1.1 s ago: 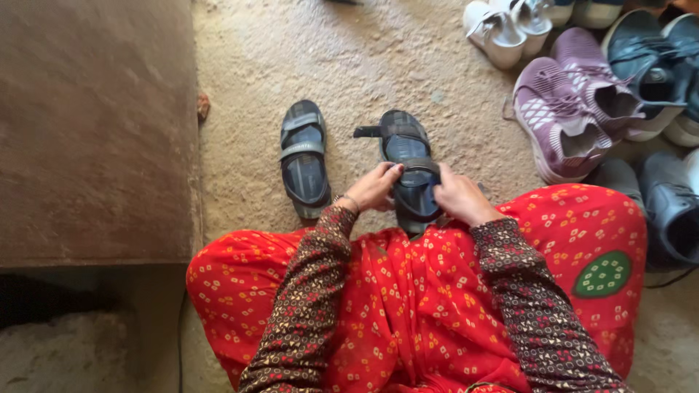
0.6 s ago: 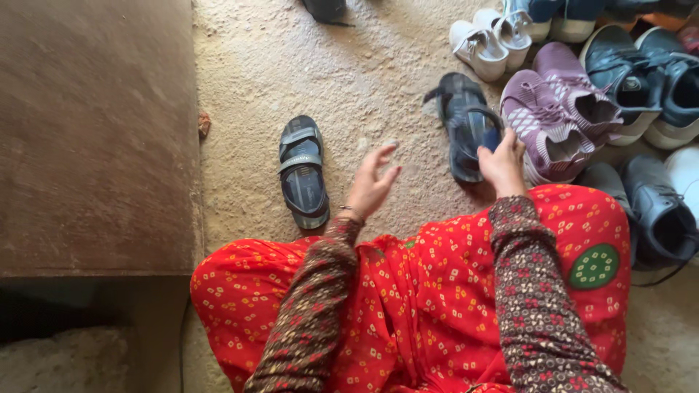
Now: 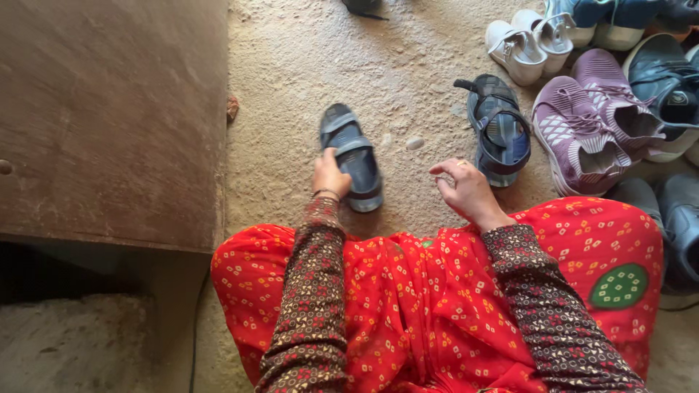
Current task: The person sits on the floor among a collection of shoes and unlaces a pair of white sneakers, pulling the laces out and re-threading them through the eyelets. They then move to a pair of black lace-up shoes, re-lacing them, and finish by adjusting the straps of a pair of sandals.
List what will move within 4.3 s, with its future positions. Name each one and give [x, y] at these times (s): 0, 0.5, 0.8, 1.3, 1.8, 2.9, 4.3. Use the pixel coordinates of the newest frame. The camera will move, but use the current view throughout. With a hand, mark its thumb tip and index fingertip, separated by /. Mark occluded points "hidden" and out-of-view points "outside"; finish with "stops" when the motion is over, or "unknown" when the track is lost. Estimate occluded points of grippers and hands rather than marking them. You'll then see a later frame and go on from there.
black and blue sandal with gray straps: [351, 156] [399, 176] [401, 177] [402, 176] [401, 175] [396, 169] [393, 174]
left hand: [341, 176]/[333, 152] [367, 189]/[368, 177] [390, 185]/[389, 171] [406, 185]/[410, 173] [414, 177]/[416, 175] [408, 160]/[414, 155] [406, 184]/[405, 172]
right hand: [438, 178]/[433, 170] [408, 185]/[402, 155] [411, 182]/[405, 152] [407, 176]/[415, 156] [425, 152]/[427, 154] [473, 144]/[472, 151] [419, 181]/[417, 180]

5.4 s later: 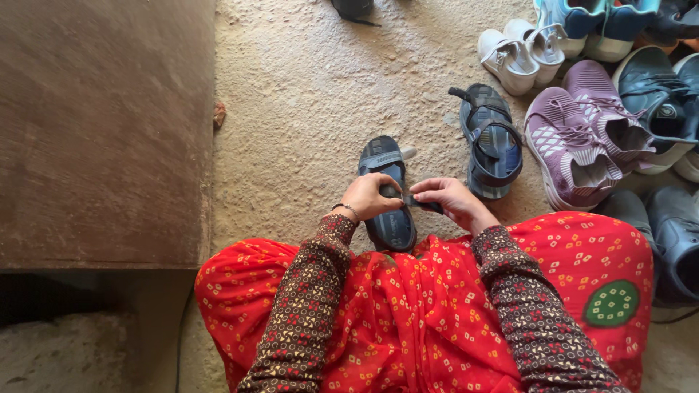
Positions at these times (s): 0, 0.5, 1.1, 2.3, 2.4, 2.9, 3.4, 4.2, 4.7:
left hand: [402, 204]/[399, 192] [403, 206]/[398, 190] [397, 185]/[397, 177] [393, 192]/[380, 181] [392, 191]/[379, 180] [387, 184]/[378, 177] [379, 181]/[373, 178] [367, 173]/[358, 162] [398, 190]/[397, 191]
right hand: [420, 196]/[414, 191] [415, 196]/[415, 193] [416, 193]/[412, 188] [394, 203]/[401, 191] [396, 202]/[401, 192] [402, 200]/[401, 189] [412, 197]/[408, 188] [420, 195]/[415, 187] [413, 199]/[410, 187]

